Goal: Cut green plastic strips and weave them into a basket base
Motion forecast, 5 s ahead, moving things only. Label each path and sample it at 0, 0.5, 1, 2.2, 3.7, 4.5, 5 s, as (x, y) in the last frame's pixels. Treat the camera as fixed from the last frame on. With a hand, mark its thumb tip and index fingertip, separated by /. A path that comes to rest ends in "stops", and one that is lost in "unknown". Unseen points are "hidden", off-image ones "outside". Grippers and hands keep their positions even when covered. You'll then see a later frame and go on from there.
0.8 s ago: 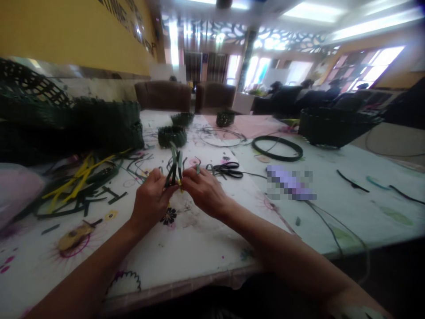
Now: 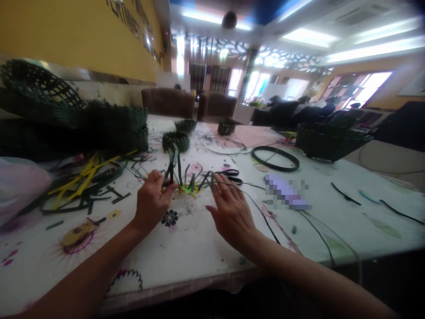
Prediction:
green and yellow woven basket base: (186, 186) (187, 186) (186, 189) (189, 190) (135, 162) (147, 165) (147, 165)
long thin green plastic strip: (269, 226) (294, 210) (279, 241) (294, 215) (271, 199) (266, 204) (259, 181)
left hand: (175, 183)/(173, 185) (174, 182)/(173, 185) (175, 184)/(174, 187) (178, 187)/(177, 188) (125, 158)/(116, 166) (135, 162)/(125, 169) (135, 162)/(128, 169)
right hand: (210, 203)/(209, 183) (221, 188)/(212, 179) (197, 197)/(192, 185) (208, 194)/(192, 176) (286, 135)/(240, 135) (228, 167)/(225, 176) unknown

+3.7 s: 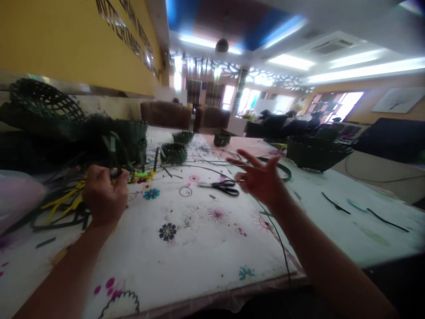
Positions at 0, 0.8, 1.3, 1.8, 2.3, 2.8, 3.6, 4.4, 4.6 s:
green and yellow woven basket base: (136, 175) (147, 178) (147, 178) (157, 181) (171, 185) (178, 189) (189, 193) stops
long thin green plastic strip: (267, 211) (263, 216) (255, 193) (249, 175) (244, 160) (269, 231) (237, 127) (263, 141) (266, 157)
left hand: (127, 172)/(118, 180) (136, 175)/(126, 183) (136, 175)/(128, 182) (144, 179)/(140, 183) (157, 185)/(154, 187) (167, 188)/(162, 192) (183, 199)/(180, 200) (185, 199)/(182, 204) (186, 200)/(182, 205)
right hand: (277, 152)/(236, 150) (226, 179)/(223, 188) unknown

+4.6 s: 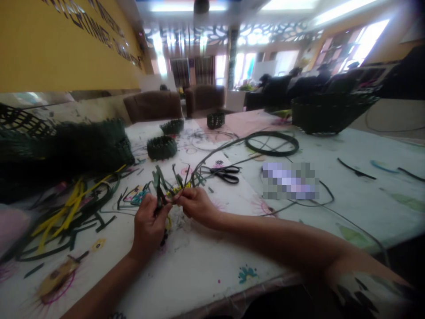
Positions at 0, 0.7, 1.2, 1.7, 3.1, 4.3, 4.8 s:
green and yellow woven basket base: (174, 192) (175, 192) (173, 192) (175, 191) (175, 194) (172, 198) (166, 200)
long thin green plastic strip: (256, 134) (256, 122) (254, 125) (243, 133) (282, 283) (244, 108) (271, 135)
left hand: (168, 203)/(165, 210) (172, 203)/(168, 206) (166, 199)/(165, 200) (167, 201)/(167, 204) (165, 200)/(165, 207) (165, 202)/(163, 209) (160, 201)/(160, 206)
right hand: (172, 197)/(175, 207) (174, 196)/(181, 210) (173, 196)/(173, 205) (173, 199)/(181, 210) (176, 209)/(184, 214) (174, 185)/(175, 193) (172, 215)/(159, 215)

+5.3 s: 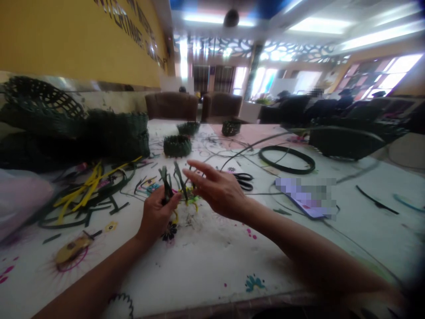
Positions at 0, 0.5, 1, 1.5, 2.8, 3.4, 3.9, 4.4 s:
green and yellow woven basket base: (185, 194) (186, 191) (178, 189) (184, 193) (185, 193) (187, 195) (185, 195) (186, 190)
long thin green plastic strip: (292, 131) (291, 145) (288, 119) (300, 125) (253, 112) (237, 119) (204, 133) (213, 154)
left hand: (179, 194)/(175, 200) (178, 194)/(173, 202) (165, 185)/(163, 191) (171, 189)/(164, 199) (173, 190)/(166, 199) (177, 193)/(169, 202) (173, 189)/(166, 198) (169, 186)/(169, 185)
right hand: (192, 189)/(182, 173) (187, 214)/(186, 186) (202, 193)/(195, 196) (196, 194)/(194, 195) (201, 194)/(197, 201) (207, 197)/(201, 202) (206, 194)/(201, 201) (199, 185)/(202, 193)

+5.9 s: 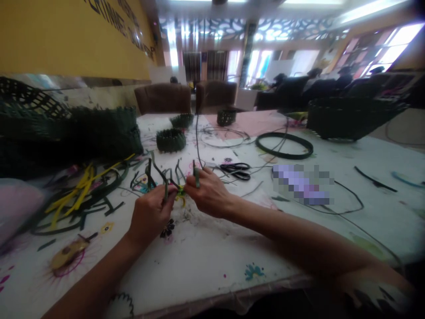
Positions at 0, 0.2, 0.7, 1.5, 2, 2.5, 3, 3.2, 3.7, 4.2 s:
green and yellow woven basket base: (180, 189) (180, 189) (180, 190) (181, 191) (183, 191) (181, 188) (172, 182) (171, 181) (175, 183) (177, 185)
long thin green plastic strip: (199, 120) (197, 128) (193, 143) (199, 159) (202, 160) (195, 142) (224, 151) (234, 142) (233, 143) (234, 133)
left hand: (176, 194)/(177, 193) (178, 195)/(177, 192) (176, 195)/(178, 192) (177, 198)/(180, 188) (178, 197)/(180, 189) (174, 194)/(177, 187) (162, 187)/(163, 179) (161, 187)/(160, 179) (164, 189)/(166, 182) (165, 190)/(168, 182)
right hand: (190, 187)/(188, 192) (190, 187)/(188, 192) (191, 188)/(189, 192) (187, 186)/(185, 189) (188, 186)/(187, 190) (194, 180)/(191, 185) (190, 177)/(177, 166) (202, 156)/(195, 154) (196, 167)/(199, 172) (199, 176)/(198, 184)

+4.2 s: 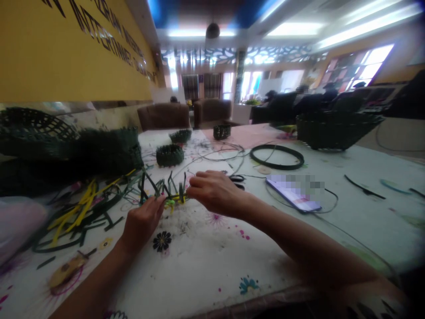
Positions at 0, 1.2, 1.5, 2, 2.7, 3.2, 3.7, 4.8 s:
green and yellow woven basket base: (173, 198) (175, 202) (174, 205) (177, 202) (173, 202) (178, 205) (178, 209) (178, 209)
long thin green plastic strip: (222, 151) (210, 161) (208, 161) (214, 159) (217, 160) (213, 160) (210, 160) (206, 163)
left hand: (163, 203)/(165, 196) (173, 218)/(178, 220) (174, 217)/(180, 217) (167, 206)/(167, 206) (163, 204)/(163, 204) (169, 210)/(171, 208) (172, 210)/(173, 211) (169, 214)/(176, 213)
right hand: (193, 189)/(193, 197) (168, 240)/(172, 241) (188, 206)/(184, 212) (202, 185)/(207, 190) (186, 190)/(186, 191) (188, 190)/(187, 195) (186, 200)/(188, 206) (146, 256)/(152, 246)

